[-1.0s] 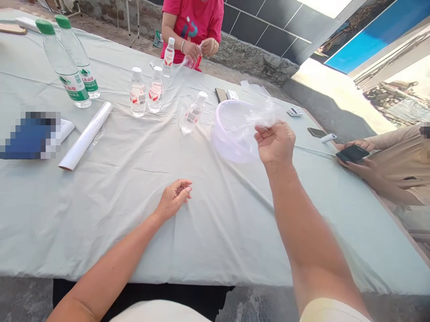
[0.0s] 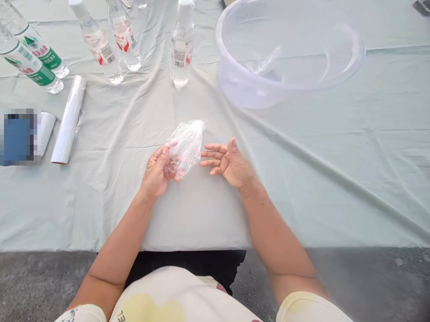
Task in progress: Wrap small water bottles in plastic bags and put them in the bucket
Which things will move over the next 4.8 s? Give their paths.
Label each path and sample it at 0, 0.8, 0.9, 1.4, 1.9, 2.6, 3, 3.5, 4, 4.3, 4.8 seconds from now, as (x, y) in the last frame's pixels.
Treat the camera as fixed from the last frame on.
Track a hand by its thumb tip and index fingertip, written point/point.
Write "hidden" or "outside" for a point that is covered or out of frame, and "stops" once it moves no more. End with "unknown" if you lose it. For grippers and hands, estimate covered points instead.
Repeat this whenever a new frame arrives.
small red-label water bottle: (125, 38) (125, 38) (125, 38) (125, 38) (125, 38) (125, 38) (125, 38) (127, 43) (142, 117) (154, 176) (147, 178)
clear plastic bag: (185, 147) (196, 164) (190, 167) (196, 162) (198, 165) (165, 173) (158, 177) (148, 180) (148, 180) (148, 180) (156, 181)
left hand: (170, 145)/(177, 144) (178, 153)/(173, 161) (167, 148)/(162, 156) (147, 153)/(146, 155) (175, 180)/(173, 154) (166, 198)/(158, 156) (167, 201)/(159, 157) (171, 203)/(160, 156) (168, 200)/(158, 151) (165, 198)/(155, 151) (128, 179)/(130, 186)
right hand: (225, 138)/(209, 147) (202, 156)/(211, 157) (206, 154)/(215, 155) (243, 140)/(247, 139) (238, 139)/(234, 140) (193, 149)/(196, 134) (189, 113)/(188, 111) (125, 59)/(128, 32) unknown

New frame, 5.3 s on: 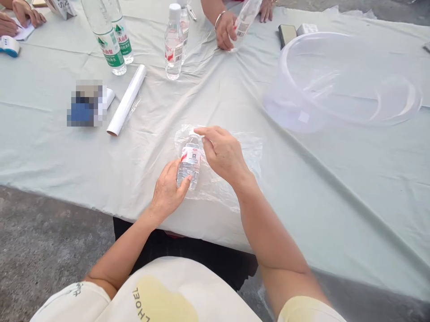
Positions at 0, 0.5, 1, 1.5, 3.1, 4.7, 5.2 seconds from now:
small red-label water bottle: (190, 162) (191, 165) (217, 163) (244, 171) (249, 147) (243, 62) (243, 62)
clear plastic bag: (218, 167) (222, 170) (235, 164) (251, 165) (252, 145) (249, 54) (249, 54)
left hand: (189, 176)/(185, 157) (192, 182)/(188, 165) (244, 209)/(238, 195) (279, 231)/(283, 205) (233, 167)/(237, 143) (206, 134)/(207, 130) (207, 132)/(209, 130)
right hand: (204, 140)/(191, 135) (186, 133)/(182, 139) (227, 158)/(221, 146) (236, 156)/(232, 149) (304, 119)/(279, 125) (279, 23)/(281, 23) unknown

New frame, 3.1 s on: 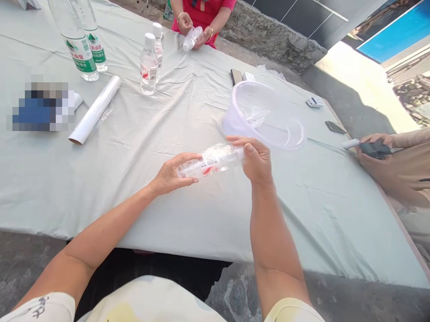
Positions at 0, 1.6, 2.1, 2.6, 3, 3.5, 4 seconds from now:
small red-label water bottle: (212, 162) (207, 93) stops
clear plastic bag: (214, 161) (211, 87) stops
clear plastic bag: hidden hidden (251, 110) (223, 121) (197, 131) (193, 160) (190, 162)
left hand: (198, 180)/(202, 159) (177, 148)/(178, 145) (178, 147)/(180, 144) (179, 150)/(181, 147) (186, 160)/(190, 150) (177, 155)/(170, 156) (152, 161)/(151, 161)
right hand: (246, 144)/(232, 146) (230, 71)/(232, 71) unknown

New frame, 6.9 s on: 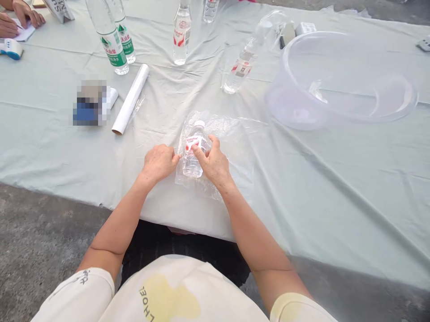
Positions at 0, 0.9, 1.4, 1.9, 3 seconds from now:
small red-label water bottle: (194, 150) (222, 151) (229, 151) (239, 155) (285, 145)
clear plastic bag: (218, 157) (236, 159) (242, 158) (244, 155) (294, 139)
left hand: (177, 155)/(174, 163) (224, 182)/(226, 173) (238, 187)/(238, 177) (254, 194)/(247, 192) (271, 162)/(255, 156)
right hand: (192, 145)/(206, 137) (247, 120)/(248, 110) (236, 125)/(234, 123) (254, 123)/(254, 119) (282, 141)/(307, 127)

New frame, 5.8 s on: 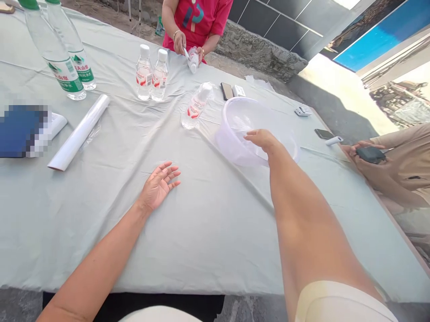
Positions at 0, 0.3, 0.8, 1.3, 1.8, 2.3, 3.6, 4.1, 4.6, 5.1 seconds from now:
clear plastic bag: (250, 129) (268, 123) (186, 197) (186, 186) (188, 182) (189, 198) (202, 188) (198, 186) (195, 191) (191, 195)
left hand: (168, 169)/(170, 164) (169, 170)/(172, 166) (179, 181)/(178, 185) (171, 173)/(169, 174) (162, 164)/(160, 171) (155, 173)/(154, 175) (177, 194)/(173, 195) (140, 193)/(135, 190) unknown

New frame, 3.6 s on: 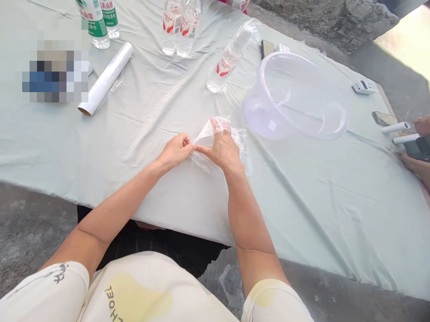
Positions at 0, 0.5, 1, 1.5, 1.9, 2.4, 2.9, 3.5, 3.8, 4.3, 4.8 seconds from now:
clear plastic bag: (220, 148) (216, 148) (211, 152) (207, 156) (206, 156) (199, 153) (195, 156) (199, 160) (196, 158) (202, 164) (207, 160)
left hand: (194, 149)/(190, 149) (159, 139)/(156, 135) unknown

